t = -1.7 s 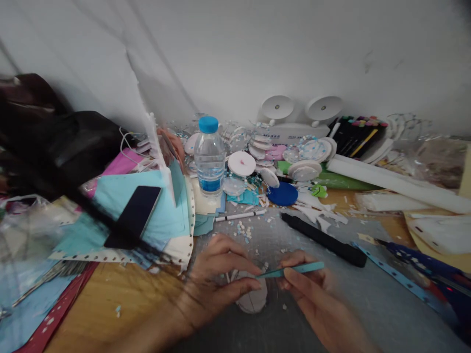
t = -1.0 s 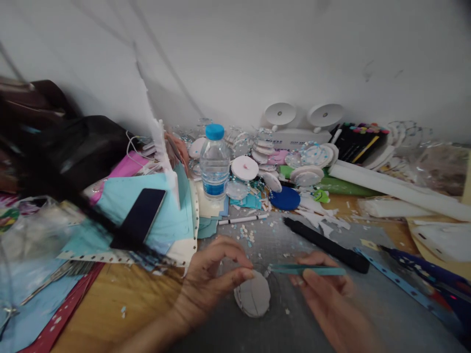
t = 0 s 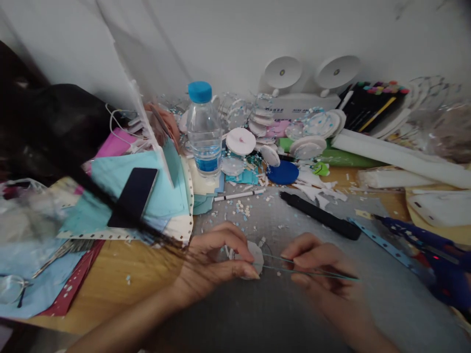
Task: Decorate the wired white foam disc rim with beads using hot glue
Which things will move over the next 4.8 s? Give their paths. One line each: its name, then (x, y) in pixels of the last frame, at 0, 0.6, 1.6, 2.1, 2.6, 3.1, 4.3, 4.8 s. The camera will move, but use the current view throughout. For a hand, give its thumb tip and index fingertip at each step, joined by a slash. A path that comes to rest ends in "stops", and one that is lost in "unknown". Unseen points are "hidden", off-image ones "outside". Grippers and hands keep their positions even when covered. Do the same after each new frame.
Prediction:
teal tweezers: (311, 270) (309, 263) (318, 270) (317, 272) (317, 277) (295, 254) (228, 299) (227, 301)
blue hot glue gun: (431, 246) (431, 246) (431, 246) (431, 246) (431, 246) (431, 246) (431, 246) (435, 234)
left hand: (261, 275)/(253, 264) (261, 266)/(256, 257) (252, 253)/(252, 253) (255, 262)/(257, 260) (259, 267)/(258, 264) (259, 267)/(260, 268) (241, 262)/(241, 289) (241, 263)/(241, 288)
right hand: (289, 273)/(299, 268) (292, 265)/(300, 260) (296, 270)/(302, 269) (298, 270)/(303, 271) (299, 278)/(301, 276) (294, 254)/(294, 252) unknown

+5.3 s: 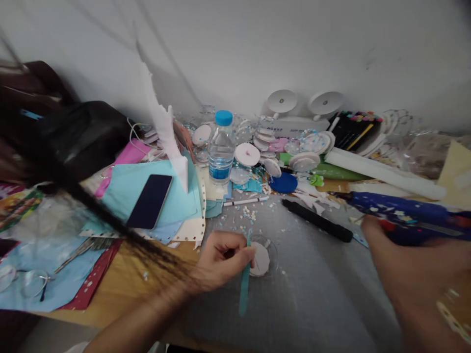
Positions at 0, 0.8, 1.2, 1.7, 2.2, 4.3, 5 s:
teal tweezers: (246, 274) (254, 278) (254, 279) (254, 278) (255, 280) (278, 315) (335, 256)
blue hot glue gun: (408, 216) (322, 238) (318, 239) (319, 238) (323, 240) (368, 257) (368, 257)
tiny light blue bead: (250, 230) (259, 239) (263, 243) (264, 242) hidden hidden (296, 223)
left hand: (255, 248)/(248, 271) (261, 259)/(242, 276) (261, 262)/(243, 277) (262, 260)/(242, 276) (262, 260)/(242, 276) (279, 271)/(281, 304) (274, 295)/(250, 232)
right hand: (363, 217)/(391, 221) (302, 239)/(308, 232) (300, 242)/(306, 232) (300, 241)/(306, 233) (301, 239)/(311, 232) (344, 323)/(343, 309) (313, 239)/(332, 253)

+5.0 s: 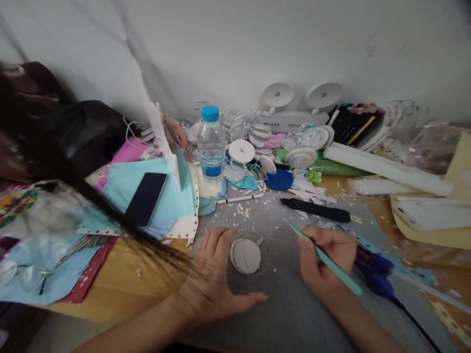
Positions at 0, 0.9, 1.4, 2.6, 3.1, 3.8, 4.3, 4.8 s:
teal tweezers: (322, 255) (316, 269) (312, 277) (307, 281) (314, 276) (312, 264) (313, 266) (315, 273)
white foam disc with wire loops: (246, 255) (255, 258) (257, 262) (257, 267) (256, 267) (256, 272) (256, 273) (255, 269)
tiny light blue bead: (285, 221) (272, 250) (268, 251) (265, 253) stops
left hand: (261, 292)/(239, 230) (244, 281)/(251, 235) (245, 287)/(254, 242) (245, 292)/(256, 247) (249, 289)/(255, 250) (248, 293)/(254, 255) stops
right hand: (301, 238)/(319, 252) (306, 256)/(322, 269) (297, 259)/(322, 283) (287, 266)/(315, 286) (291, 259)/(310, 278) (299, 256)/(305, 260) (297, 258)/(303, 261) (297, 262)/(304, 266)

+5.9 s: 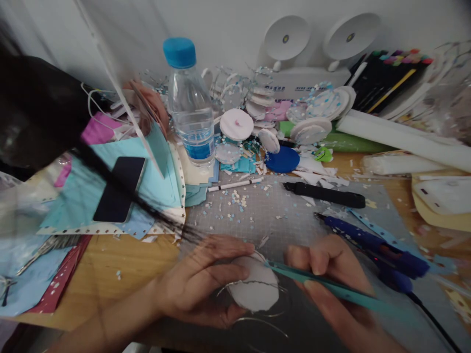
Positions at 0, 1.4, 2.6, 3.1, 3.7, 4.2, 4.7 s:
teal tweezers: (335, 290) (316, 287) (325, 291) (317, 307) (322, 267) (313, 273) (311, 270)
white foam disc with wire loops: (253, 283) (236, 239) (234, 256) (231, 249) (224, 250) (228, 271) (229, 269)
left hand: (245, 312)/(251, 276) (226, 248)/(242, 224) (214, 262)/(242, 247) (208, 246)/(233, 234) (214, 289)/(224, 234) (219, 311)/(232, 252) (220, 311)/(231, 252)
right hand: (305, 271)/(316, 278) (288, 272)/(294, 273) (314, 284)/(308, 285) (311, 310)/(303, 310) (305, 251)/(311, 265) (296, 259)/(302, 266) (294, 255)/(298, 259)

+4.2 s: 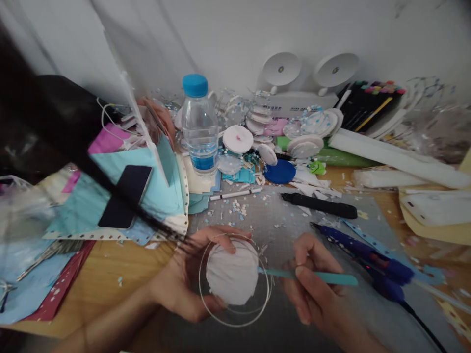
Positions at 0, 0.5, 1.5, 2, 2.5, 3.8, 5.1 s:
teal tweezers: (309, 277) (307, 274) (305, 279) (308, 268) (318, 245) (308, 247) (309, 272)
white foam disc with wire loops: (232, 273) (232, 271) (231, 278) (228, 271) (205, 229) (208, 237) (239, 279)
left hand: (223, 311)/(235, 254) (224, 311)/(234, 254) (222, 321)/(234, 260) (219, 311)/(229, 253) (185, 226)/(213, 221) (179, 248)/(224, 226) (234, 273)/(247, 247)
right hand: (293, 263)/(299, 270) (291, 260)/(295, 264) (294, 270)/(294, 268) (300, 253)/(299, 263) (298, 234)/(300, 237) (291, 237)/(293, 244) (284, 259)/(285, 262)

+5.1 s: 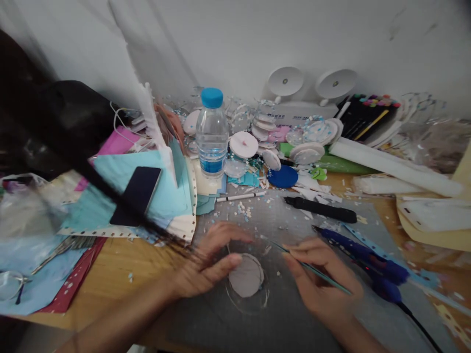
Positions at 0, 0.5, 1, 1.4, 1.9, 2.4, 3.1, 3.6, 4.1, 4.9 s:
teal tweezers: (313, 269) (295, 283) (299, 267) (297, 269) (298, 268) (302, 258) (238, 299) (220, 298) (220, 296) (221, 293)
blue hot glue gun: (368, 259) (368, 259) (368, 259) (368, 259) (368, 259) (368, 259) (368, 259) (368, 259) (343, 252) (297, 240)
tiny pale bead: hidden (248, 253) (251, 255) (251, 258) (253, 258) (256, 251) (231, 239) (239, 250) stops
left hand: (244, 268)/(254, 245) (247, 258)/(250, 258) (248, 257)/(252, 262) (250, 261)/(255, 263) (251, 263)/(255, 265) (245, 256)/(250, 263) (242, 258)/(235, 281) (238, 267)/(227, 290) (236, 264)/(228, 287) (237, 264)/(227, 284)
right hand: (289, 257)/(291, 260) (279, 277)/(277, 276) (285, 264)/(290, 267) (281, 264)/(287, 268) (283, 264)/(288, 269) (287, 256)/(293, 260) (242, 297)/(224, 295) unknown

